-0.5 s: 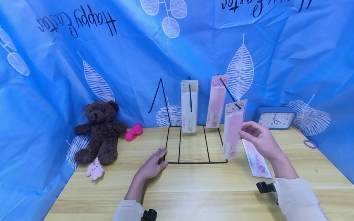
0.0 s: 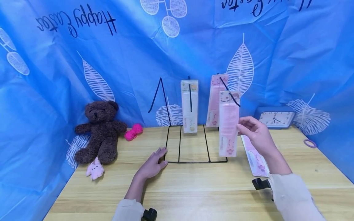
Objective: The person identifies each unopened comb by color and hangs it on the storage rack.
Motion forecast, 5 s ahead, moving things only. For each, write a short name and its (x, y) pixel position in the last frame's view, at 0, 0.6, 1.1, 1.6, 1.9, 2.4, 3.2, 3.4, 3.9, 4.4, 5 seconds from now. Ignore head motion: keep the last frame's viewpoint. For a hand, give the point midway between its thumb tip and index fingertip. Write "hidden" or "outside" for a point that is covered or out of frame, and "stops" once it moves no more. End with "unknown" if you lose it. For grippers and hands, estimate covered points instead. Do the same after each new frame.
pink comb in clear packaging: (228, 124) (227, 121) (224, 117) (223, 112) (223, 109) (217, 106) stops
right hand: (239, 124) (237, 115) (234, 111) (232, 108) (233, 109) (237, 116) (251, 126) (253, 128) (254, 135) (254, 142) (261, 141)

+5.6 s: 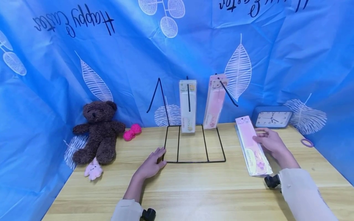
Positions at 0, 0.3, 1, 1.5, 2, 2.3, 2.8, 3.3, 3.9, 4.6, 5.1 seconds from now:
pink comb in clear packaging: (253, 145) (252, 143) (249, 133) (251, 129) (253, 124) (254, 122) (249, 126) (249, 127) (241, 126) (231, 123) (226, 120)
right hand: (256, 134) (254, 131) (256, 123) (258, 120) (262, 118) (264, 118) (260, 123) (260, 124) (251, 125) (241, 121) (235, 117)

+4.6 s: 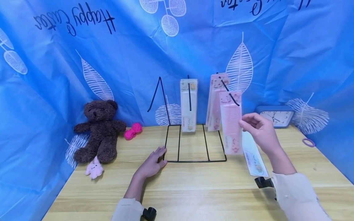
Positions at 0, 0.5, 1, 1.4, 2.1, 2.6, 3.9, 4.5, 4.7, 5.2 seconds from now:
pink comb in clear packaging: (232, 123) (227, 119) (223, 115) (221, 112) (221, 108) (219, 106) (216, 102) stops
right hand: (242, 121) (236, 116) (232, 111) (230, 109) (230, 105) (227, 102) (238, 110) (250, 126) (251, 129) (253, 133)

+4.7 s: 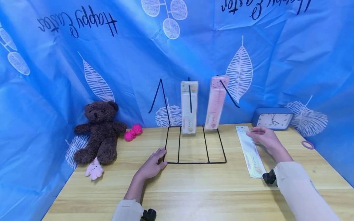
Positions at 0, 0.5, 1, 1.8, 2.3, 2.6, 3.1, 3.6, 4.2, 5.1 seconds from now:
white comb in clear packaging: (251, 152) (251, 152) (253, 152) (246, 152) (246, 151) (246, 149) (244, 141) (246, 131) (254, 109) (257, 95)
right hand: (251, 131) (253, 135) (253, 136) (246, 143) (246, 141) (244, 136) (239, 126) (244, 115) (262, 97) (269, 87)

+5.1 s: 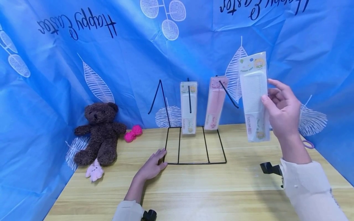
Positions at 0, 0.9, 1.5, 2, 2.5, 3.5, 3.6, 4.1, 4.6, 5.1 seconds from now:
white comb in clear packaging: (255, 98) (247, 103) (232, 114) (223, 123) (223, 126) (223, 127) (222, 127) (221, 130) (219, 130) (212, 128)
right hand: (268, 88) (260, 93) (241, 104) (228, 114) (226, 119) (223, 119) (223, 118) (219, 122) (215, 119) (212, 115)

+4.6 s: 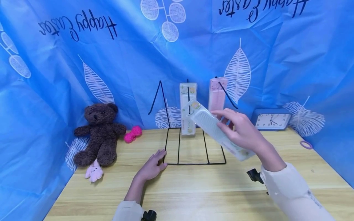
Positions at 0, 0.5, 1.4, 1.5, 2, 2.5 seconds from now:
white comb in clear packaging: (218, 130) (212, 128) (201, 120) (201, 120) (195, 118) (186, 111)
right hand: (215, 120) (211, 116) (203, 110) (203, 110) (200, 112) (205, 116)

